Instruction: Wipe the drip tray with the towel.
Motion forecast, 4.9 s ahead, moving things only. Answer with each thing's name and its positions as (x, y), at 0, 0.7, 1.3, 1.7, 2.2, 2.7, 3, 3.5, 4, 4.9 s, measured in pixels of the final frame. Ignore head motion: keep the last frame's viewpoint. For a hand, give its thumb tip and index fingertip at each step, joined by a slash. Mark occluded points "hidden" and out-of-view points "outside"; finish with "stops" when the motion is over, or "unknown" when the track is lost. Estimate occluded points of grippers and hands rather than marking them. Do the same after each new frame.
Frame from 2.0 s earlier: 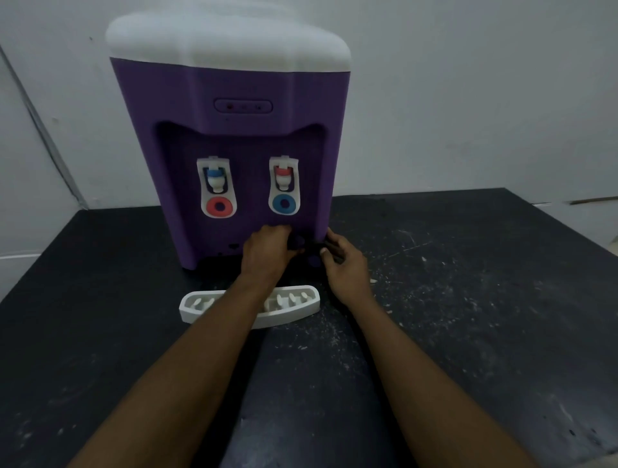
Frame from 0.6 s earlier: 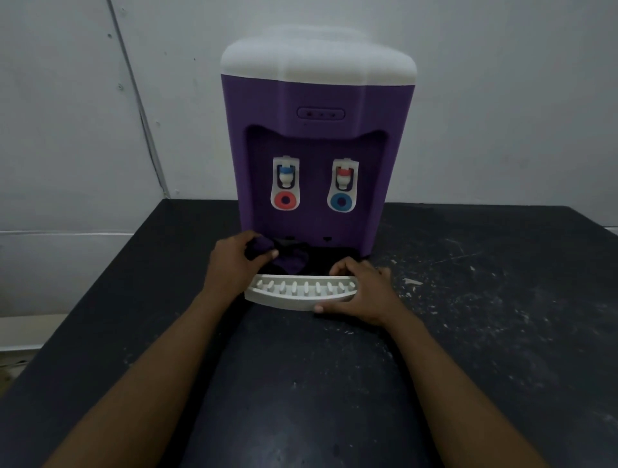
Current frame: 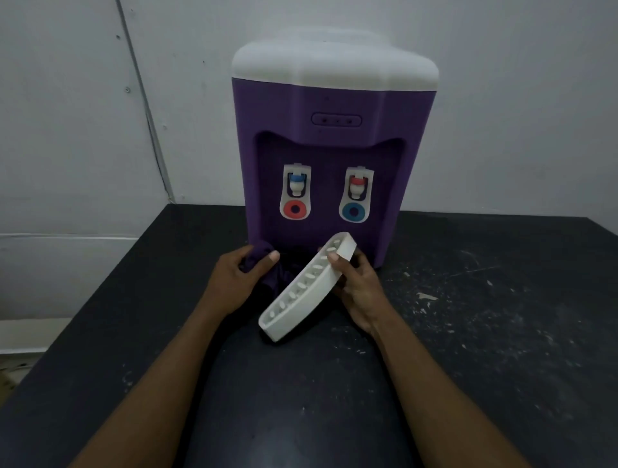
white plastic drip tray: (308, 287) (308, 299) (313, 298) (317, 300) (320, 310) (320, 306) (317, 308) (320, 304) (313, 311) (313, 311)
dark purple towel: (271, 266) (288, 263) (282, 279) (288, 277) (286, 277) (287, 280) (285, 281) (302, 255) (317, 246) (299, 253)
left hand: (276, 253)/(275, 257) (285, 242)/(297, 247) (298, 257)/(298, 255) (315, 249)/(321, 247) (322, 242)/(307, 232) (309, 238)/(316, 233) (314, 238)/(307, 231) (330, 250)/(328, 230) (312, 245)/(324, 235) (316, 246)/(319, 237)
right hand: (326, 255)/(334, 246) (318, 251)/(312, 243) (320, 249)/(315, 245) (336, 231)/(309, 243) (330, 238)/(303, 248) (330, 238)/(308, 258) (325, 239)/(303, 261) (337, 236)/(311, 250) (330, 239)/(302, 251) (331, 241)/(303, 253)

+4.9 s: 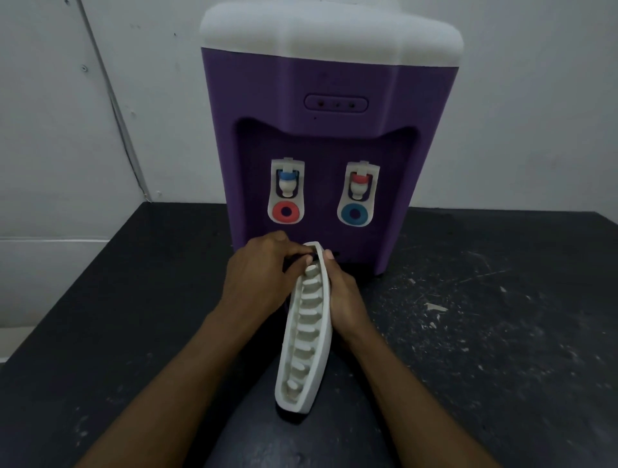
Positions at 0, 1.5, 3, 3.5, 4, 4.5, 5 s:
white plastic drip tray: (308, 325) (310, 320) (316, 310) (317, 311) (312, 314) (315, 310) (316, 307)
dark purple towel: (292, 262) (299, 267) (302, 274) (305, 279) (294, 283) (307, 276) (328, 279)
left hand: (311, 255)/(314, 244) (324, 260)/(320, 255) (328, 269)/(337, 258) (335, 272)/(335, 261) (321, 274)/(323, 262) (325, 272)/(328, 257) (316, 279)/(326, 269)
right hand: (328, 248)/(296, 263) (334, 246)/(302, 261) (348, 243)/(312, 259) (348, 246)/(313, 267) (341, 246)/(308, 265) (344, 244)/(309, 259) (346, 243)/(313, 263)

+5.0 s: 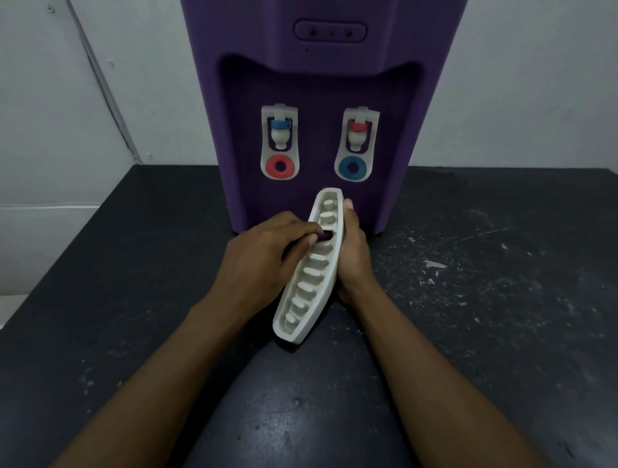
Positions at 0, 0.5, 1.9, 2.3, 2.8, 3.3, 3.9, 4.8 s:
dark purple towel: (324, 235) (323, 240) (305, 253) (300, 269) (299, 267) (290, 254) (317, 257) (300, 264)
left hand: (313, 235)/(323, 226) (323, 238)/(317, 235) (318, 257)/(317, 232) (321, 255)/(324, 247) (324, 256)/(325, 246) (311, 250)/(313, 244) (301, 253)/(302, 249) (315, 266)/(315, 244)

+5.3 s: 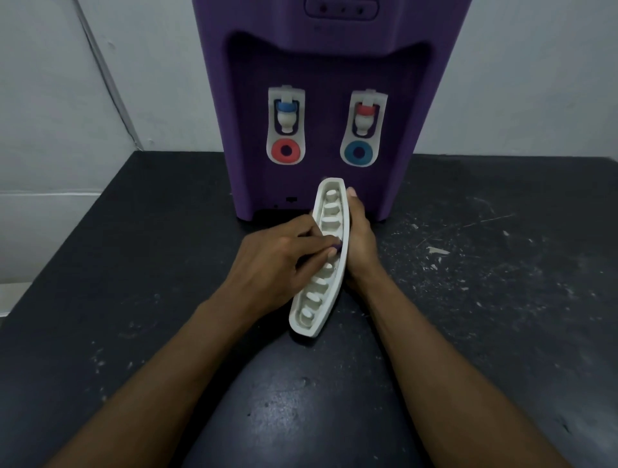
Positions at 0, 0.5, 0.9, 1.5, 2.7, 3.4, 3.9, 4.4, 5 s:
white plastic drip tray: (325, 258) (326, 252) (326, 252) (327, 252) (327, 250) (317, 235) (319, 233) (318, 233) (324, 234)
dark purple towel: (305, 261) (295, 256) (311, 269) (309, 263) (307, 264) (281, 300) (276, 305) (299, 259) (273, 310)
left hand: (331, 248)/(338, 238) (314, 251)/(324, 243) (334, 260)/(348, 250) (326, 263)/(328, 248) (331, 259)/(334, 250) (314, 247)/(320, 230) (313, 253)/(317, 244) (326, 254)/(320, 247) (321, 261)/(330, 243)
right hand: (343, 189)/(312, 212) (351, 187)/(321, 203) (349, 189)/(320, 207) (351, 188)/(323, 202) (348, 186)/(317, 203) (332, 197)/(294, 210) (334, 193)/(294, 213) (332, 194)/(299, 209) (338, 193)/(301, 215)

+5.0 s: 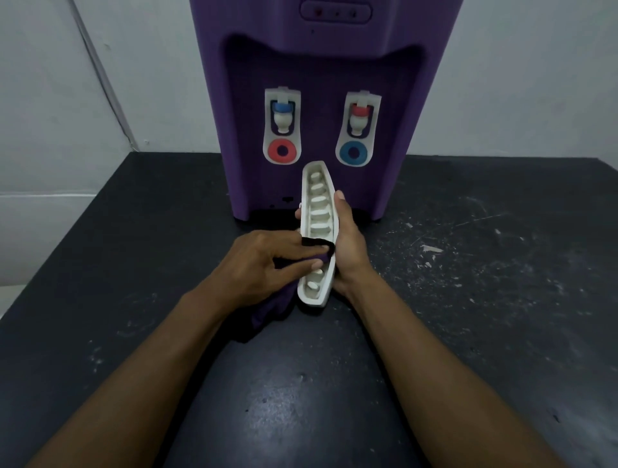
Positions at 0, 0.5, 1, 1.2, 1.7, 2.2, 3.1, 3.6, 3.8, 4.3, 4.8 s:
white plastic drip tray: (320, 233) (318, 233) (320, 233) (324, 231) (329, 230) (329, 228) (338, 229) stops
dark purple towel: (270, 308) (278, 310) (279, 310) (279, 313) (268, 314) (286, 317) (265, 323) (261, 323) (261, 327) (264, 331) (263, 326)
left hand: (317, 259)/(326, 241) (322, 265)/(321, 253) (323, 270)/(318, 260) (323, 265)/(327, 256) (323, 273)/(332, 257) (331, 280)/(328, 265) (321, 281)/(331, 270) (320, 294)/(332, 282) (321, 295)/(330, 283) (319, 293)/(327, 280) (320, 290)/(323, 264)
right hand: (333, 192)/(297, 214) (334, 194)/(305, 206) (337, 194)/(309, 204) (343, 194)/(315, 203) (347, 191)/(308, 211) (350, 190)/(320, 202) (361, 194)/(323, 207) (359, 191)/(319, 205) stops

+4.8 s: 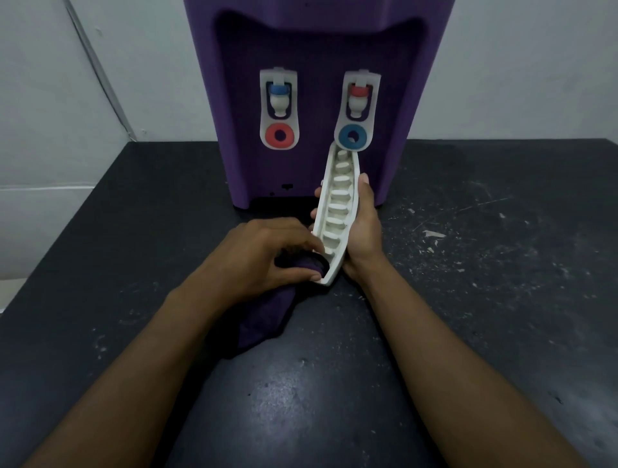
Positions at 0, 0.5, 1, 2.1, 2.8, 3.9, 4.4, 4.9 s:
white plastic drip tray: (337, 213) (336, 212) (336, 213) (349, 212) (342, 214) (306, 231) (288, 233) (286, 244)
dark purple towel: (264, 312) (276, 318) (269, 316) (284, 315) (273, 313) (269, 274) (253, 261) (236, 243)
left hand: (321, 276)/(323, 250) (326, 267)/(320, 263) (325, 266)/(307, 262) (334, 267)/(328, 261) (325, 262)/(331, 256) (269, 192)/(271, 191) (277, 172)/(275, 165) (280, 161)/(280, 151)
right hand: (357, 176)/(316, 191) (359, 176)/(317, 190) (358, 175)/(317, 191) (372, 171)/(327, 190) (360, 172)/(316, 192) (322, 187)/(289, 203) (302, 193)/(282, 204) (293, 199)/(277, 211)

